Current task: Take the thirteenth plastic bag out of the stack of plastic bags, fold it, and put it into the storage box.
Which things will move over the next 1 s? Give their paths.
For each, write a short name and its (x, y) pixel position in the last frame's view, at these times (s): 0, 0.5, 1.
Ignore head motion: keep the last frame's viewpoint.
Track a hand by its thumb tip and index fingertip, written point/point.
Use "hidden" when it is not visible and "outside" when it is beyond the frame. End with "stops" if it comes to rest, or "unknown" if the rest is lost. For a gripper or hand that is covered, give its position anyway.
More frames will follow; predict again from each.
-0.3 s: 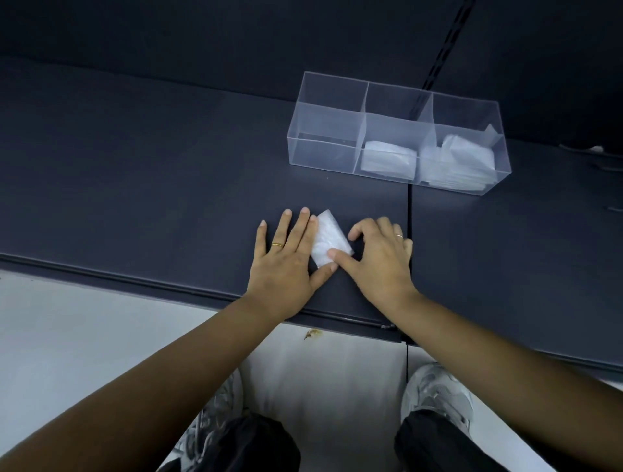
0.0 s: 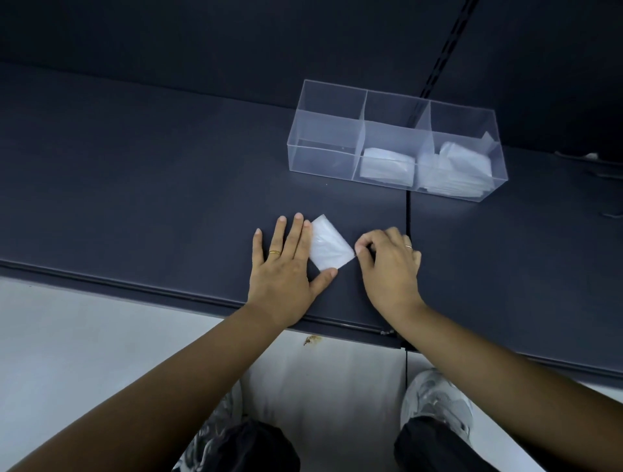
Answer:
folded white plastic bag: (330, 243) (325, 253) (358, 205)
left hand: (331, 265)/(304, 217) (341, 275)/(294, 234) (357, 201)/(359, 194)
right hand: (361, 243)/(358, 246) (335, 246)/(346, 248) (371, 211)/(377, 216)

